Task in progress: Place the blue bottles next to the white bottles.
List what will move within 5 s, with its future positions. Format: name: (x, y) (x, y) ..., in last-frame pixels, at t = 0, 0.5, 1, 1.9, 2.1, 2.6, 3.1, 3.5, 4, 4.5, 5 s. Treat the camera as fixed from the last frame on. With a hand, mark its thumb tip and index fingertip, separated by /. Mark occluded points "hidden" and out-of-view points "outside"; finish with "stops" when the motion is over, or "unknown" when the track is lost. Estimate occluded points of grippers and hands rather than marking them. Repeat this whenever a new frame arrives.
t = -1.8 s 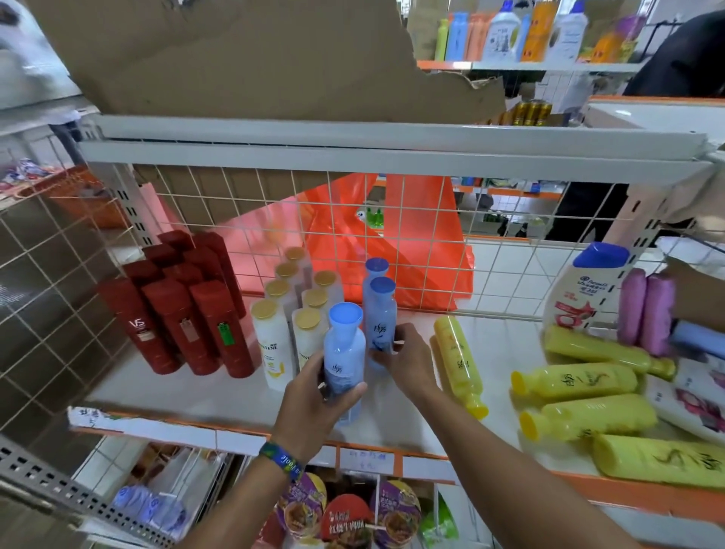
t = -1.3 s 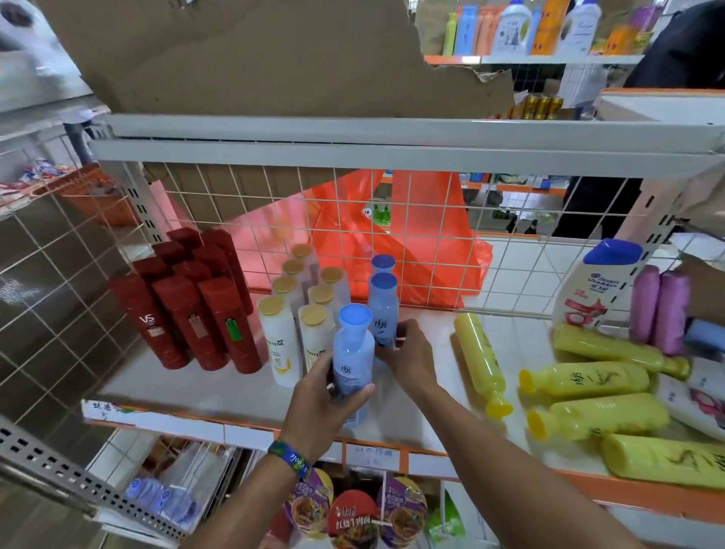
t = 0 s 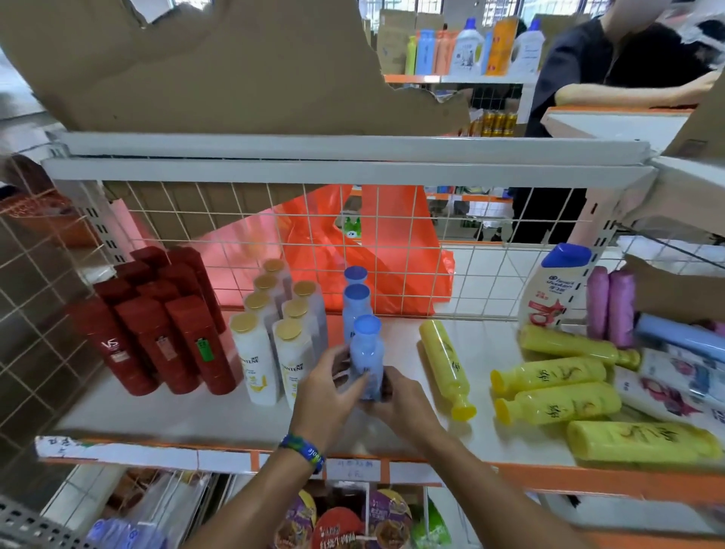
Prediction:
blue shampoo bottle: (683, 335) (683, 335) (683, 335) (683, 335) (683, 335) (683, 335) (683, 335) (683, 335) (683, 335) outside outside
left hand: (370, 373)/(356, 348) (355, 382)/(355, 380) (394, 374)/(399, 370) (554, 408)/(535, 374) (582, 430)/(559, 383) (642, 445)/(616, 393) outside outside outside (711, 351)/outside (720, 358)/outside
right hand: (357, 402)/(368, 379) (347, 396)/(356, 374) (393, 380)/(400, 359) (556, 399)/(570, 368) (578, 406)/(593, 373) (654, 428)/(676, 398) outside outside outside outside outside

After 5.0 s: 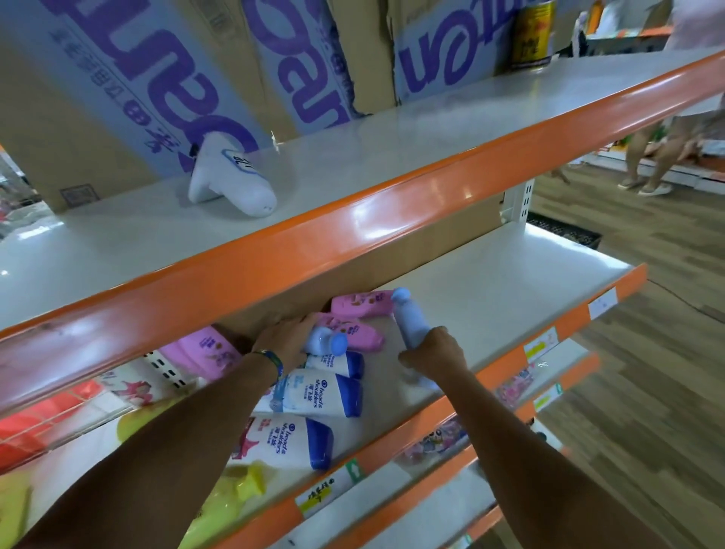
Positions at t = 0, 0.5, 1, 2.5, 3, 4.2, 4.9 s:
blue shampoo bottle: (413, 331) (334, 307) (161, 387) outside outside outside outside
blue shampoo bottle: (312, 344) (270, 335) (40, 502) outside outside outside outside
left hand: (307, 351)/(317, 316) (276, 362)/(256, 316) (47, 538)/(19, 490) outside outside outside outside
right hand: (401, 357)/(428, 344) (318, 337)/(341, 333) (135, 426)/(172, 407) outside outside outside outside

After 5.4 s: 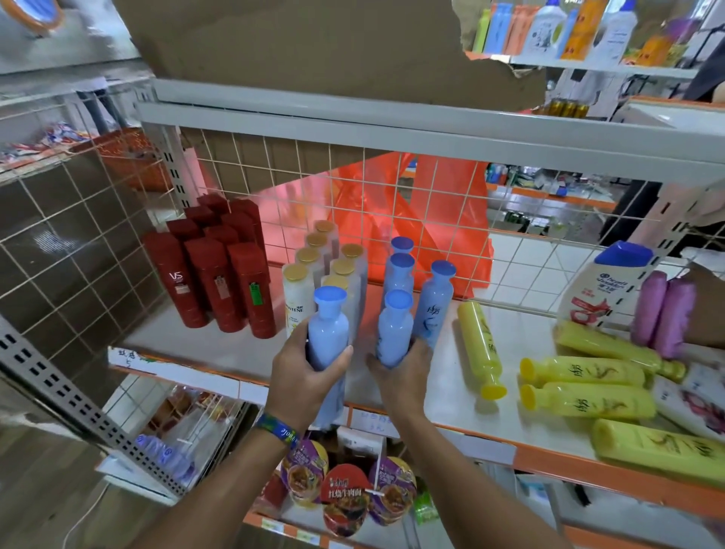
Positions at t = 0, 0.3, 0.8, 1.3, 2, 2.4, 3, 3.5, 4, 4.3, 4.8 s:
blue shampoo bottle: (394, 331) (393, 326) (385, 321) (388, 314) stops
blue shampoo bottle: (327, 345) (326, 343) (332, 341) (384, 360) (442, 348) (455, 364) (435, 343) (452, 344) (427, 329) (426, 333) (423, 334)
left hand: (351, 348)/(331, 316) (348, 348)/(328, 316) (356, 350)/(336, 316) (409, 362)/(395, 329) (466, 346)/(439, 315) (473, 326)/(461, 315) (457, 319)/(422, 312) (405, 339)/(409, 337) (396, 349)/(401, 345) (395, 355)/(400, 348) (417, 391)/(422, 384)
right hand: (366, 357)/(397, 339) (376, 358)/(394, 333) (370, 351)/(388, 328) (413, 387)/(402, 377) (422, 402)/(423, 371) (434, 406)/(423, 384) (410, 382)/(432, 351) (423, 376)/(449, 348) (404, 360)/(425, 336) (406, 367)/(427, 344) (443, 398)/(469, 372)

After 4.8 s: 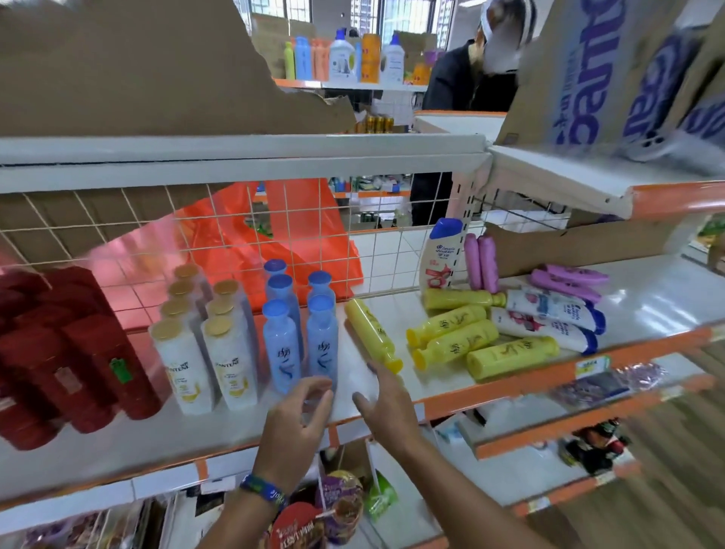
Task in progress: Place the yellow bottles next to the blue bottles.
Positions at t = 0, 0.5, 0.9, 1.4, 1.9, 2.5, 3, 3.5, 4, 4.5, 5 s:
yellow shampoo bottle: (512, 357) (512, 357) (512, 357) (493, 366) (478, 360) (404, 352) (364, 363) (361, 350) (359, 320) (343, 319) (335, 318)
yellow shampoo bottle: (372, 334) (372, 334) (372, 334) (372, 334) (372, 334) (372, 334) (372, 334) (380, 333) (386, 333) (410, 286) (411, 286)
left hand: (331, 392)/(333, 384) (361, 399)/(358, 384) (417, 358)/(398, 326) (470, 340)/(451, 312) (485, 353)/(468, 332) (419, 368)/(405, 355) (388, 384)/(372, 377) (395, 365)/(374, 364) (393, 336)/(378, 335) (388, 324)/(365, 333) (382, 322)/(363, 331)
right hand: (356, 390)/(370, 358) (400, 384)/(403, 361) (449, 349)/(457, 326) (528, 370)/(511, 338) (522, 364)/(505, 335) (428, 354)/(410, 322) (388, 336)/(358, 328) (383, 345)/(354, 331) (382, 345)/(356, 328) (372, 300)/(384, 288) (368, 331)/(377, 312)

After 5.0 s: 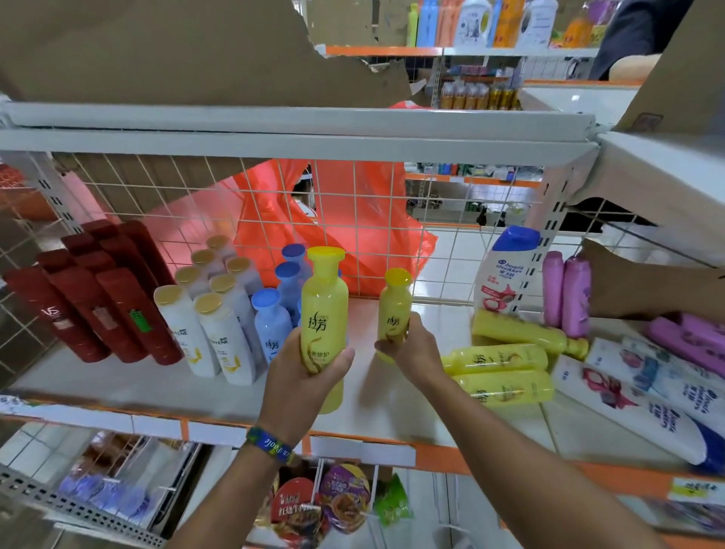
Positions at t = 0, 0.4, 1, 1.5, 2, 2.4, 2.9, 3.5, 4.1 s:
yellow shampoo bottle: (324, 324) (305, 296) (257, 279) (282, 284) (384, 320) (381, 312) (364, 301) (363, 305) (403, 300)
yellow shampoo bottle: (393, 314) (384, 304) (379, 286) (386, 266) stops
left hand: (353, 347)/(339, 349) (341, 335)/(331, 331) (327, 337)/(315, 334) (357, 319)/(345, 303) (403, 330)/(386, 309) (398, 327)/(388, 314) (380, 343)/(373, 324) (365, 352)/(365, 340) (405, 356)/(405, 344)
right hand: (379, 343)/(397, 323) (373, 336)/(391, 321) (369, 318)/(383, 307) (382, 331)/(403, 304) (372, 383)/(381, 347) (373, 363)/(386, 339) (372, 349)/(387, 333) (364, 344)/(382, 334) (457, 338)/(467, 321)

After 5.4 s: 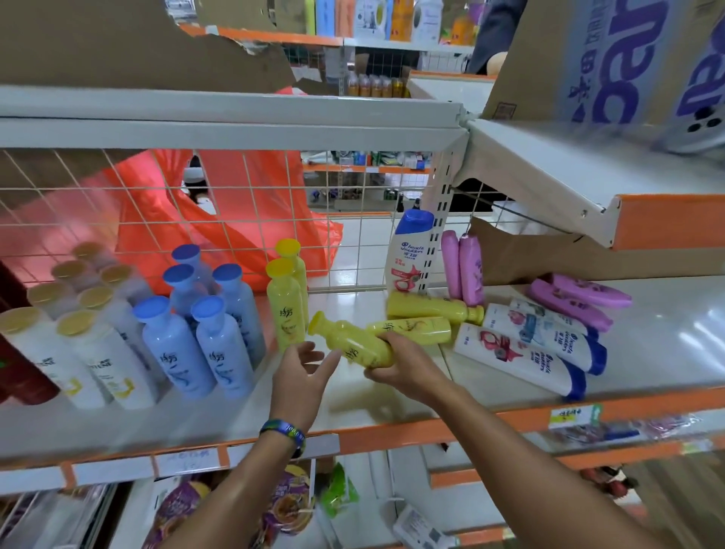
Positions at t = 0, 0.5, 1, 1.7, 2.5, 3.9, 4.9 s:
yellow shampoo bottle: (352, 341) (318, 346) (286, 346) (299, 348) (323, 345) (294, 358) (293, 349)
yellow shampoo bottle: (413, 331) (401, 333) (389, 333) (379, 339) (384, 324) (368, 337) (368, 340)
left hand: (339, 350)/(317, 343) (328, 331)/(308, 324) (306, 331)/(278, 319) (306, 315)/(279, 309) (312, 316)/(287, 309) (305, 324)/(272, 322) (299, 336)/(270, 324)
right hand: (366, 373)/(370, 345) (362, 360)/(371, 322) (400, 359)/(410, 331) (388, 364)/(402, 332) (378, 353)/(392, 336) (367, 366)/(378, 343) (358, 357)/(367, 343)

